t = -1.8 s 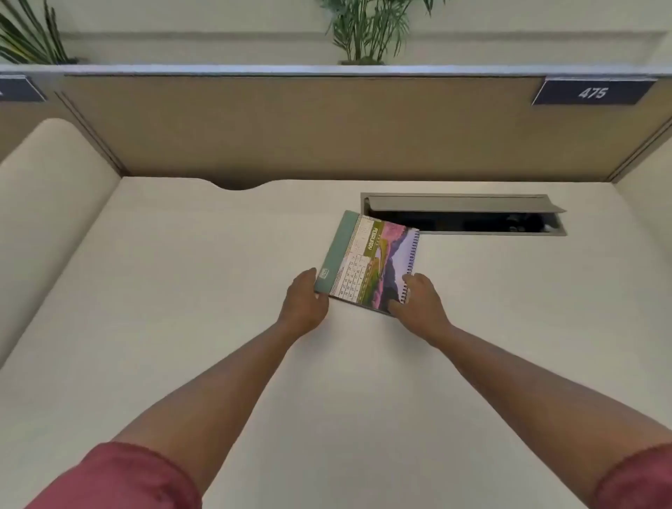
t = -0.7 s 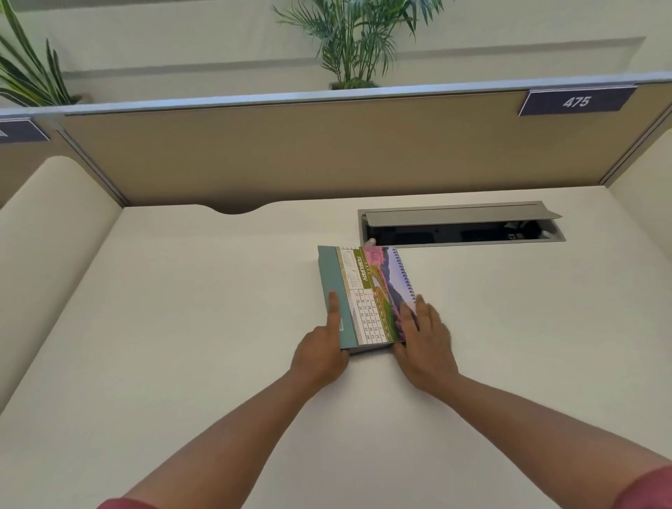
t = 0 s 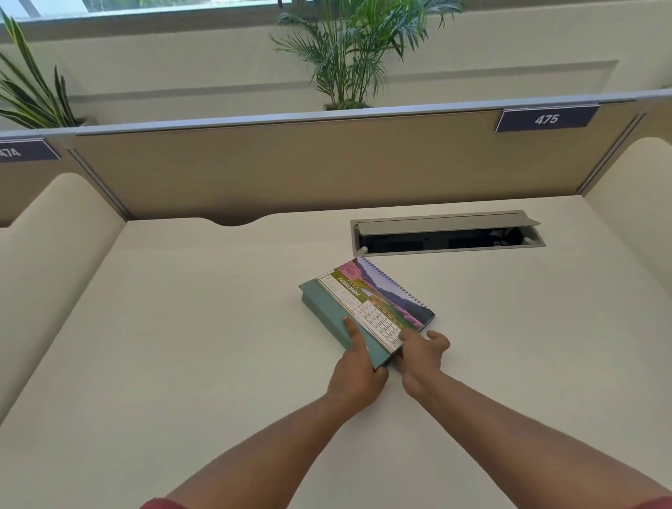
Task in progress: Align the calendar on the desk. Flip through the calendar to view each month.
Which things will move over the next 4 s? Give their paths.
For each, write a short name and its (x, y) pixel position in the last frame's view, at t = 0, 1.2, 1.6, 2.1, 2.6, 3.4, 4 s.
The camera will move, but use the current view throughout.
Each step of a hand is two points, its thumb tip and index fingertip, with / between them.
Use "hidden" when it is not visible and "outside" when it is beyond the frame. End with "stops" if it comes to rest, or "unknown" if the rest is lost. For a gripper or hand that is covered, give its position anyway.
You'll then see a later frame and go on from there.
left hand: (390, 364)/(348, 313) (324, 332)/(317, 301) (323, 336)/(318, 296) (320, 342)/(307, 306) (315, 320)/(316, 312) (296, 329)/(295, 321) (318, 267)/(318, 272)
right hand: (398, 336)/(421, 333) (411, 323)/(406, 308) (419, 327)/(415, 313) (414, 332)/(420, 310) (425, 324)/(433, 317) (436, 308)/(426, 309) (444, 293)/(445, 279)

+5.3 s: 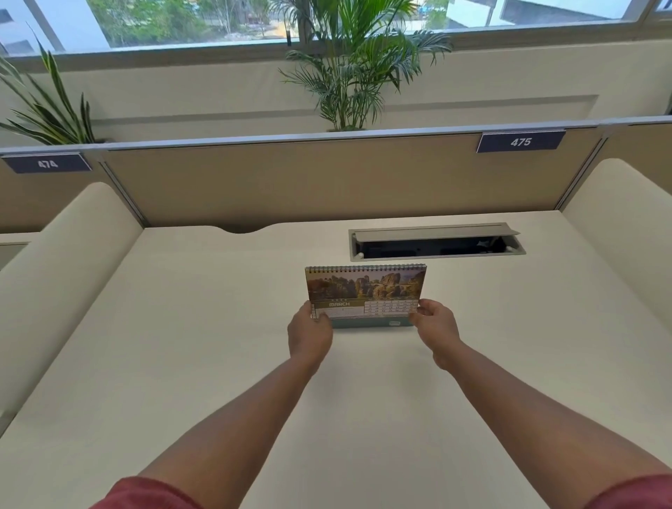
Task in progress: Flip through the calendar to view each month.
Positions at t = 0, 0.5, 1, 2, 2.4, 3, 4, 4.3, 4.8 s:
left hand: (320, 314)/(324, 303) (323, 312)/(312, 313) (316, 308)/(311, 319) (313, 308)/(286, 287) (322, 269)/(320, 271) (319, 250)/(315, 282) (323, 308)/(309, 312) (321, 307)/(310, 306) (316, 304)/(315, 314)
right hand: (411, 314)/(411, 302) (411, 318)/(421, 309) (408, 319)/(411, 321) (419, 303)/(411, 307) (425, 295)/(417, 280) (415, 307)/(415, 282) (412, 311)/(421, 312) stops

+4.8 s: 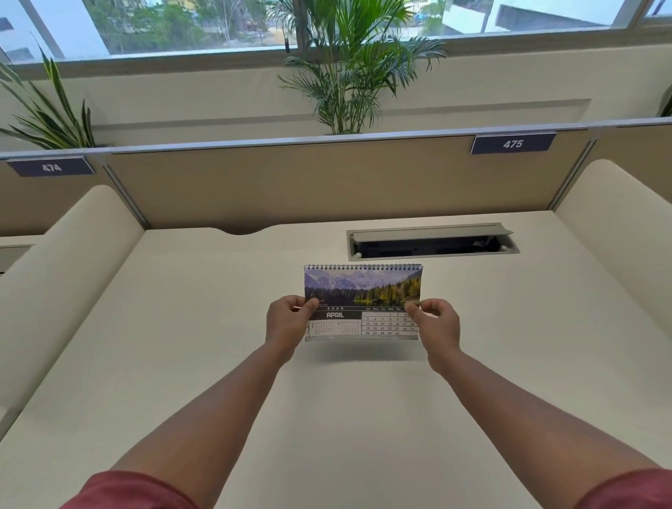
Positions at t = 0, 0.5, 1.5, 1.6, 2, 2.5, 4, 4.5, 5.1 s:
left hand: (315, 301)/(313, 311) (295, 299)/(308, 311) (321, 254)/(308, 257) (319, 254)/(305, 251) (315, 255)/(308, 280) (309, 300)/(312, 302) (297, 294)/(312, 306) (318, 281)/(312, 257) (316, 253)/(313, 256)
right hand: (408, 304)/(419, 308) (414, 303)/(406, 315) (407, 303)/(412, 282) (409, 300)/(412, 281) (411, 301)/(408, 287) (411, 306)/(407, 299) (407, 301)/(401, 311) (434, 269)/(402, 283) (409, 290)/(410, 277)

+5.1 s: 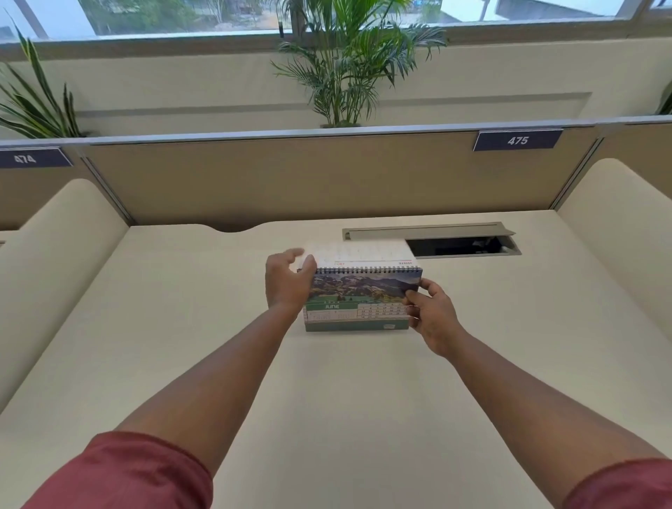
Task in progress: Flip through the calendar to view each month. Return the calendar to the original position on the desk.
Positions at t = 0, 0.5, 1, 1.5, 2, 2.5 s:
spiral-bound desk calendar: (359, 299) (361, 299) (359, 300) (356, 272) (356, 265) (355, 262)
left hand: (311, 257)/(307, 260) (302, 259)/(316, 287) (299, 305)/(316, 310) (300, 276)/(319, 282) (300, 270)/(320, 275) (294, 253)/(303, 261)
right hand: (409, 296)/(409, 282) (408, 289)/(416, 279) (404, 323)/(396, 308) (400, 299)/(393, 283) (402, 295)/(392, 278) (409, 273)/(415, 255)

